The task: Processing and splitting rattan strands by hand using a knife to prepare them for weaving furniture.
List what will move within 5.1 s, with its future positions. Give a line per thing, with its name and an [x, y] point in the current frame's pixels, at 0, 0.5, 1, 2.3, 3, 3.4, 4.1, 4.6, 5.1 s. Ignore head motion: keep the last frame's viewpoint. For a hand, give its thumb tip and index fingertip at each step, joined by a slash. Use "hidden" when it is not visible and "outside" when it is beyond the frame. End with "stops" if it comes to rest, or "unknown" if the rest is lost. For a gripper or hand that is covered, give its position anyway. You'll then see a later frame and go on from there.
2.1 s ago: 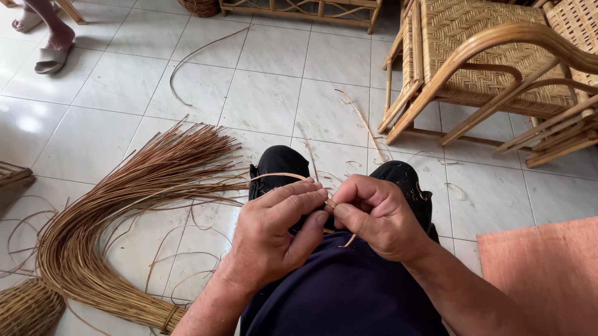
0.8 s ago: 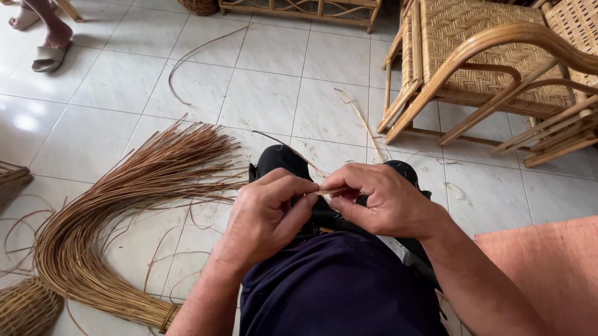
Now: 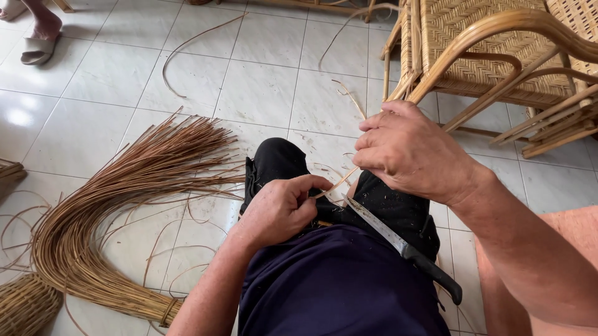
long thin rattan strand: [342, 180] [349, 176] [342, 151] [351, 175] [361, 184] [346, 222] [357, 213] [352, 223] [348, 224]
black-handled knife: [404, 247] [404, 247] [402, 248] [342, 187] [337, 196] [324, 203] [331, 208] [323, 223] [318, 225]
left hand: [308, 206]/[327, 189] [316, 205]/[332, 188] [321, 189]/[331, 172] [337, 201]/[338, 178] [340, 213]/[333, 209] [356, 214]/[335, 205] [337, 223]/[340, 220] [333, 237]/[340, 227] [328, 239]/[332, 237]
right hand: [356, 163]/[363, 163] [376, 145]/[373, 159] [404, 263]/[407, 241] [360, 209]/[340, 172] [348, 214]/[341, 180] [343, 217]/[333, 192] [344, 226]/[339, 195] [337, 239]/[331, 198] [332, 240]/[326, 204]

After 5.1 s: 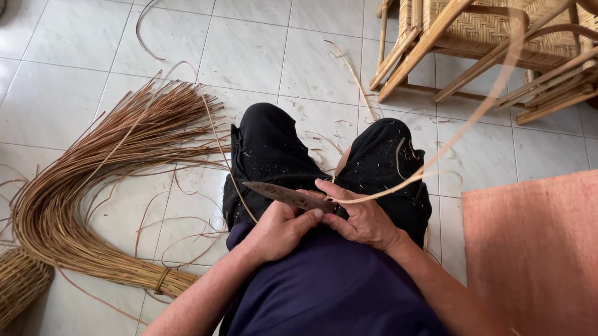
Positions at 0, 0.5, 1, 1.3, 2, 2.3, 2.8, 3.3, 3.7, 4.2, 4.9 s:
long thin rattan strand: [342, 201] [327, 205] [307, 202] [340, 212] [301, 208] [279, 158] [344, 160] [349, 155] [351, 139] [351, 126] [338, 132]
black-handled knife: [311, 203] [311, 212] [341, 210] [315, 210] [374, 179] [388, 216] [412, 233] stops
left hand: [321, 216]/[326, 214] [303, 228]/[308, 239] [297, 217]/[307, 212] [316, 224]/[326, 221] [279, 238]/[288, 231] [259, 174]/[266, 165] [324, 163]/[329, 153] [345, 163]/[345, 153] [336, 145]/[338, 133] [329, 131]/[346, 117] [336, 131]/[321, 151]
right hand: [325, 217]/[319, 180] [323, 232]/[316, 196] [355, 232]/[358, 232] [332, 231]/[317, 198] [382, 207]/[379, 173] [402, 235]/[395, 212] [373, 154]/[348, 142] [360, 153]/[347, 163] [373, 142]/[355, 145] [364, 138]/[354, 127] [338, 156]/[330, 162]

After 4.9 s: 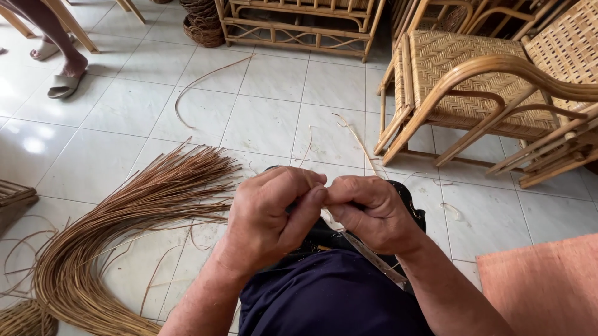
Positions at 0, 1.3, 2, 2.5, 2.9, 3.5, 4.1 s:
long thin rattan strand: [326, 190] [315, 186] [324, 167] [313, 166] [324, 153] [328, 166] [341, 173]
left hand: [323, 190]/[312, 204] [297, 166]/[289, 178] [318, 136]/[323, 149] [282, 140]/[287, 151] [335, 153]/[319, 152] [336, 178]/[318, 141] [352, 167]/[331, 176]
right hand: [328, 209]/[322, 214] [341, 187]/[326, 198] [342, 167]/[332, 174] [346, 169]/[336, 173] [324, 186]/[327, 181] [355, 171]/[353, 167] [343, 189]/[351, 193]

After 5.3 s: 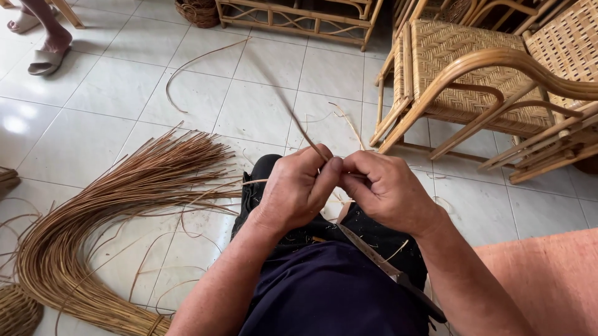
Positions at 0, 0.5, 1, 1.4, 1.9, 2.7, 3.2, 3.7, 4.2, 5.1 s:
long thin rattan strand: [332, 166] [332, 176] [336, 176] [330, 180] [329, 188] [325, 188] [322, 185] [330, 185] [329, 180] [329, 179]
left hand: [342, 161]/[329, 176] [290, 146]/[305, 169] [345, 169]/[332, 185] [303, 157]/[309, 176] [338, 185]/[321, 199] [274, 161]/[288, 180] [338, 183]/[324, 194] [292, 162]/[297, 183] [345, 181]/[329, 189] [322, 162]/[303, 173]
right hand: [340, 179]/[339, 180] [358, 184]/[354, 188] [345, 180]/[341, 184] [348, 184]/[341, 189] [343, 192]/[338, 194] [365, 192]/[354, 192] [335, 194]/[336, 195] [358, 190]/[353, 194] [344, 188]/[341, 191] [336, 186]/[334, 184]

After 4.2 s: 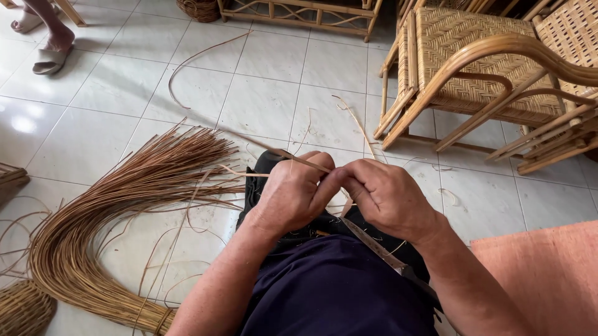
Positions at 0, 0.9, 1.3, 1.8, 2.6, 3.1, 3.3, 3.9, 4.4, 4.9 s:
long thin rattan strand: [329, 172] [328, 171] [331, 164] [327, 174] [342, 151] [353, 185] [352, 151] [333, 109] [324, 187] [335, 194]
left hand: [344, 172]/[329, 181] [321, 153]/[302, 165] [342, 162]/[328, 179] [309, 168]/[300, 184] [249, 182]/[248, 179] [227, 232]/[232, 231] [185, 167]/[194, 163] [68, 65]/[85, 71] [326, 198]/[324, 191] [342, 205]/[330, 190]
right hand: [344, 179]/[341, 182] [336, 178]/[334, 176] [346, 172]/[343, 173] [348, 174]/[342, 176] [431, 135]/[432, 137] [460, 150]/[453, 149] [454, 150]/[447, 148] [489, 131]/[481, 133] [320, 196]/[316, 192] [337, 197]/[341, 201]

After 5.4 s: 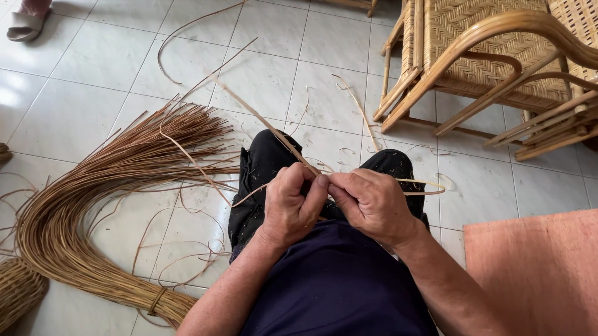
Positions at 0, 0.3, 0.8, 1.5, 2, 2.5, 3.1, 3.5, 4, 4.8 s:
long thin rattan strand: [323, 177] [317, 184] [327, 190] [354, 171] [359, 146] [324, 192] [323, 196] [324, 189] [331, 174] [328, 191]
left hand: [325, 177]/[316, 190] [305, 173]/[317, 179] [321, 184]/[306, 193] [273, 225]/[270, 218] [180, 95]/[182, 83] [334, 208]/[327, 182] [313, 189]/[316, 194] [287, 183]/[289, 186] [335, 181]/[319, 174] [321, 186]/[314, 197]
right hand: [330, 186]/[327, 186] [329, 191]/[323, 189] [345, 189]/[336, 184] [434, 142]/[435, 146] [401, 167]/[398, 169] [329, 194]/[337, 201] [331, 198]/[328, 200] [355, 190]/[351, 192] [341, 179]/[340, 179] [343, 191]/[340, 191]

